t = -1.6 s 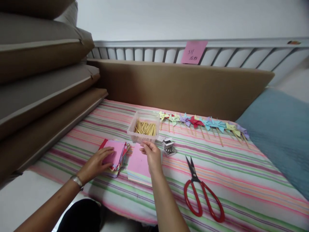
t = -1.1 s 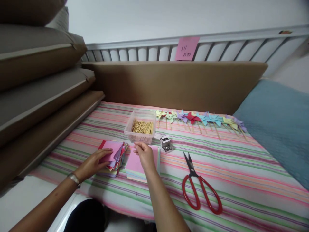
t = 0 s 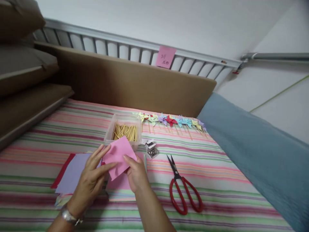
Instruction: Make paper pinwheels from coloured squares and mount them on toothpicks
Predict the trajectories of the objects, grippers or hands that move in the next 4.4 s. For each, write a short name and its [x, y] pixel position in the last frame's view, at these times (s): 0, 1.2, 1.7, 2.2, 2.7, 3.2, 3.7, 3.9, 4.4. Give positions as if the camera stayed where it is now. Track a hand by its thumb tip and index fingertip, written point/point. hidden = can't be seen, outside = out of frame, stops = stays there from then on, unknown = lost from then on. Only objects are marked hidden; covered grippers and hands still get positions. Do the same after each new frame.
pink paper square with diagonal slits: [119, 158] [89, 164] [76, 163] [66, 159] [69, 156] [81, 157] [85, 158] stops
red-handled scissors: [181, 184] [178, 185] [159, 188] [135, 193] [99, 199] [106, 199] [103, 197] stops
left hand: [106, 169]/[115, 161] [89, 161]/[94, 156] [71, 162]/[79, 154] [61, 159]/[71, 150] [67, 155]/[72, 149] [79, 155]/[82, 150] [83, 158]/[85, 153] [83, 158]/[86, 152] [81, 156]/[84, 151]
right hand: [125, 155]/[124, 149] [179, 191]/[179, 185] unknown

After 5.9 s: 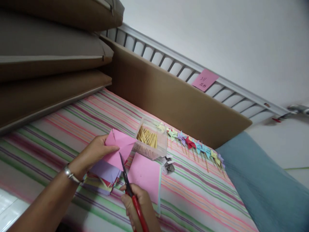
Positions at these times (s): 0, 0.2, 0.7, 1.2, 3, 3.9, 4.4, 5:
pink paper square with diagonal slits: [120, 149] [120, 149] [113, 142] [133, 172] [113, 141] [114, 142] [110, 138] [138, 170]
red-handled scissors: [131, 194] [131, 194] [140, 189] [155, 170] [132, 184] [132, 182] [134, 186] [162, 172]
left hand: [121, 148]/[121, 144] [120, 147]/[120, 144] [116, 142]/[116, 137] [134, 169]/[137, 164] [115, 142]/[114, 145] [117, 144]/[117, 144] [113, 140]/[113, 141] [139, 171]/[142, 171]
right hand: [120, 194]/[120, 192] [120, 194]/[120, 191] [132, 192]/[130, 183] [143, 168]/[148, 153] [122, 186]/[119, 184] [122, 184]/[119, 182] [127, 191]/[123, 186] [150, 171]/[154, 159]

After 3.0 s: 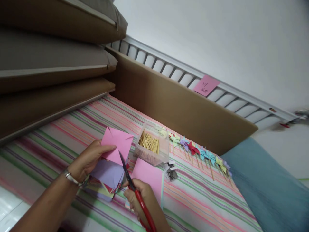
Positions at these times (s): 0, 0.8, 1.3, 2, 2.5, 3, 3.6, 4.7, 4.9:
pink paper square with diagonal slits: [116, 146] [117, 147] [114, 143] [140, 176] [150, 168] [125, 148] [115, 147] [117, 150] [117, 150]
red-handled scissors: [135, 190] [134, 189] [136, 193] [164, 179] [173, 178] [153, 183] [138, 193] stops
left hand: [118, 148]/[117, 150] [120, 149]/[120, 150] [116, 145]/[116, 147] [141, 177]/[144, 177] [150, 167]/[152, 162] [130, 150]/[130, 148] [119, 148]/[121, 147] [120, 151]/[123, 149] [120, 151]/[123, 149]
right hand: [124, 192]/[121, 190] [124, 190]/[122, 188] [130, 198]/[125, 192] [153, 177]/[156, 166] [164, 171]/[169, 164] [141, 178]/[143, 167] [128, 196]/[126, 190] stops

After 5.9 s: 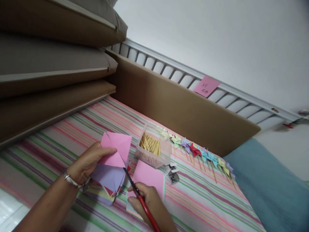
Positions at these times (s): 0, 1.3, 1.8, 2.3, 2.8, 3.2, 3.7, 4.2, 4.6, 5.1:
pink paper square with diagonal slits: [116, 150] [153, 170] [132, 151] [116, 150] [117, 152] [118, 154] [118, 154] [115, 152] [135, 179] [150, 172]
red-handled scissors: [140, 197] [178, 181] [160, 182] [142, 195] [141, 197] [141, 198] [141, 198] [147, 203] [162, 179] [174, 179]
left hand: [119, 151]/[121, 149] [154, 172]/[156, 166] [136, 154]/[136, 149] [120, 151]/[121, 148] [120, 154]/[122, 150] [121, 155]/[123, 151] [121, 155]/[124, 150] [117, 153]/[120, 150] [135, 180]/[140, 178] [148, 172]/[151, 173]
right hand: [132, 201]/[128, 195] [168, 174]/[173, 167] [149, 175]/[150, 166] [131, 198]/[129, 194] [131, 201]/[126, 194] [130, 203]/[126, 192] [131, 201]/[127, 192] [145, 211]/[139, 206] [154, 176]/[155, 167] [164, 174]/[169, 166]

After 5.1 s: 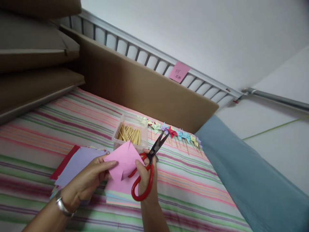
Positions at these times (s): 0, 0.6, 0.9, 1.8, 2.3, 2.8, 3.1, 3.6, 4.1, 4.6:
pink paper square with diagonal slits: [124, 162] [101, 146] [90, 144] [90, 149] [89, 149] [90, 149] [89, 149] [89, 147] [95, 150] [98, 149]
red-handled scissors: [148, 162] [136, 170] [122, 181] [119, 188] [117, 187] [118, 187] [117, 187] [129, 197] [162, 191] [182, 187]
left hand: [120, 162]/[124, 163] [104, 146]/[106, 143] [95, 145]/[96, 144] [92, 149]/[98, 143] [92, 150]/[99, 143] [91, 151]/[98, 144] [92, 151]/[98, 144] [91, 148]/[95, 146] [95, 152]/[103, 145] [101, 149]/[103, 145]
right hand: [138, 161]/[144, 152] [122, 167]/[128, 154] [113, 183]/[111, 174] [110, 194]/[105, 185] [107, 195]/[103, 185] [106, 195]/[104, 186] [107, 195]/[103, 186] [127, 201]/[122, 200] unknown

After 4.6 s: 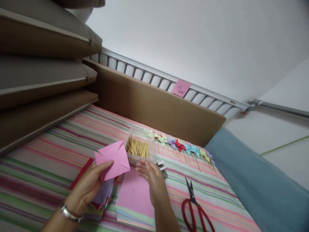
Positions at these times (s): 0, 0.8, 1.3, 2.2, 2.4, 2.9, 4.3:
pink paper square with diagonal slits: [113, 160] [140, 154] [124, 162] [126, 168] [127, 168] [128, 168] [137, 174]
left hand: [116, 161]/[116, 157] [129, 161]/[128, 157] [116, 154]/[125, 154] [130, 168]/[129, 169] [131, 170]/[130, 168] [131, 169]/[130, 168] [132, 166]/[136, 163]
right hand: [147, 160]/[141, 160] [149, 162]/[147, 161] [135, 175]/[129, 173] [128, 176]/[128, 178] [129, 174]/[129, 176] [130, 172]/[131, 176] [139, 171]/[140, 158]

